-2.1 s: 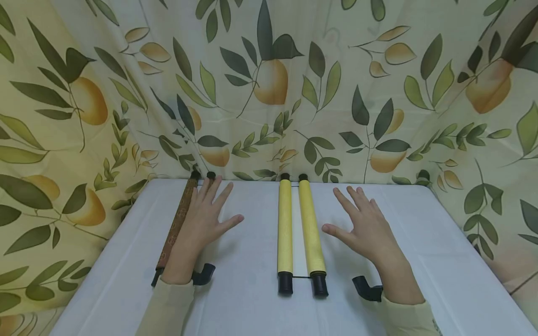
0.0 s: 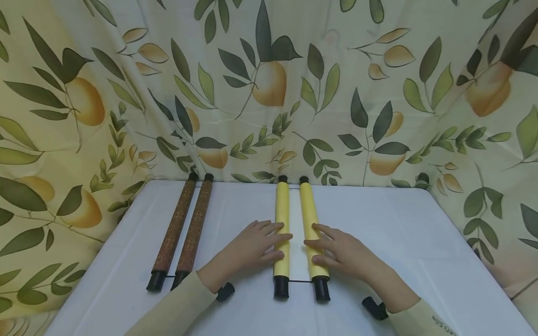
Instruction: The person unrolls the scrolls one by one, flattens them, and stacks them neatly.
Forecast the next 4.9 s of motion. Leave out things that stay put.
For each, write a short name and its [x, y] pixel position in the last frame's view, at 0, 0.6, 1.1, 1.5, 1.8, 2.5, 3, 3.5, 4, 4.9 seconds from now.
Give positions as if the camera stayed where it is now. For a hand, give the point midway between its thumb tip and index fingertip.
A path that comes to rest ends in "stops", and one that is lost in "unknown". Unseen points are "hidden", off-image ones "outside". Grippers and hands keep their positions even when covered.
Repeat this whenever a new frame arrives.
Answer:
left hand: [298, 244] [297, 242] [291, 242] [290, 241] [288, 243] [283, 243] [281, 243] [279, 244] [274, 245] [270, 245]
right hand: [318, 251] [321, 251] [324, 250] [327, 250] [328, 250] [330, 249] [329, 249] [331, 248] stops

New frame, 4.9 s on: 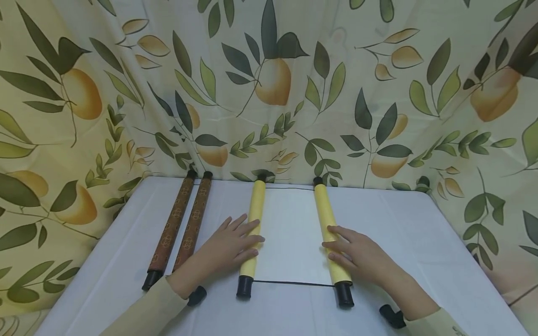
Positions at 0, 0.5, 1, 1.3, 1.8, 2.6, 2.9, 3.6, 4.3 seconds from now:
left hand: [269, 246] [264, 245] [262, 246] [262, 245] [260, 245] [257, 244] [255, 243] [253, 243] [249, 242]
right hand: [335, 249] [338, 248] [340, 248] [343, 249] [346, 249] [350, 249] [349, 247] [351, 248] [354, 248]

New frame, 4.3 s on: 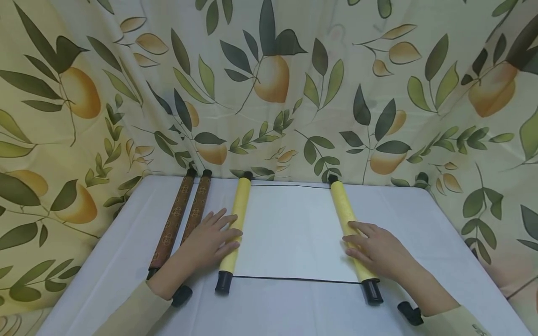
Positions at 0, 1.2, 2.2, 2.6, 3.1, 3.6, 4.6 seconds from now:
left hand: [249, 239] [245, 238] [242, 237] [241, 237] [240, 237] [235, 235] [229, 238]
right hand: [353, 245] [360, 244] [364, 245] [364, 246] [365, 246] [368, 247] [377, 248]

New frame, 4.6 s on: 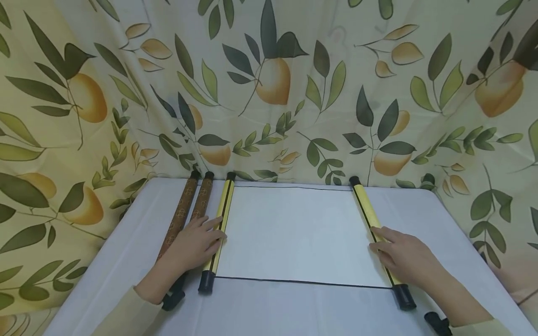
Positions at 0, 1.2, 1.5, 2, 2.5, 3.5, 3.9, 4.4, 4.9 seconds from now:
brown patterned scroll: [186, 226] [186, 226] [186, 226] [186, 226] [186, 226] [185, 229] [184, 230] [183, 231] [175, 236]
left hand: [232, 240] [226, 241] [224, 244] [223, 243] [211, 234] [187, 218] [192, 214] [197, 214] [186, 225]
right hand: [381, 251] [397, 257] [397, 257] [400, 255] [352, 242] [205, 219] [198, 220] [198, 221] [189, 223]

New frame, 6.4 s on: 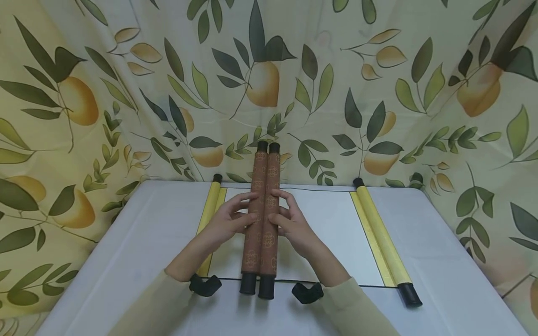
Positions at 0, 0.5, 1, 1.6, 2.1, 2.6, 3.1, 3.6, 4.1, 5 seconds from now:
brown patterned scroll: [263, 217] [276, 221] [274, 222] [272, 218] stops
left hand: [266, 203] [281, 211] [275, 210] [271, 205] [268, 203] [266, 203] [265, 202] [264, 201] stops
right hand: [280, 201] [289, 207] [289, 207] [293, 203] [296, 200] stops

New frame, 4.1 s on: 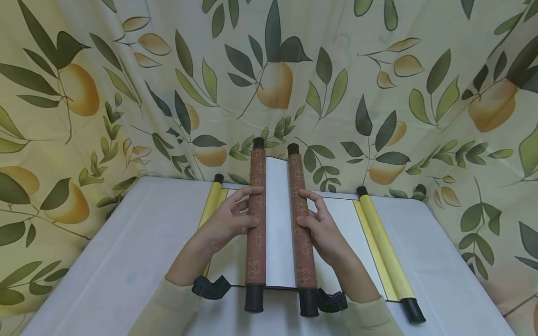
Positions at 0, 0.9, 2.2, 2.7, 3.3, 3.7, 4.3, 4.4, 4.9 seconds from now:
left hand: [272, 205] [270, 203] [265, 203] [264, 203] [264, 203] stops

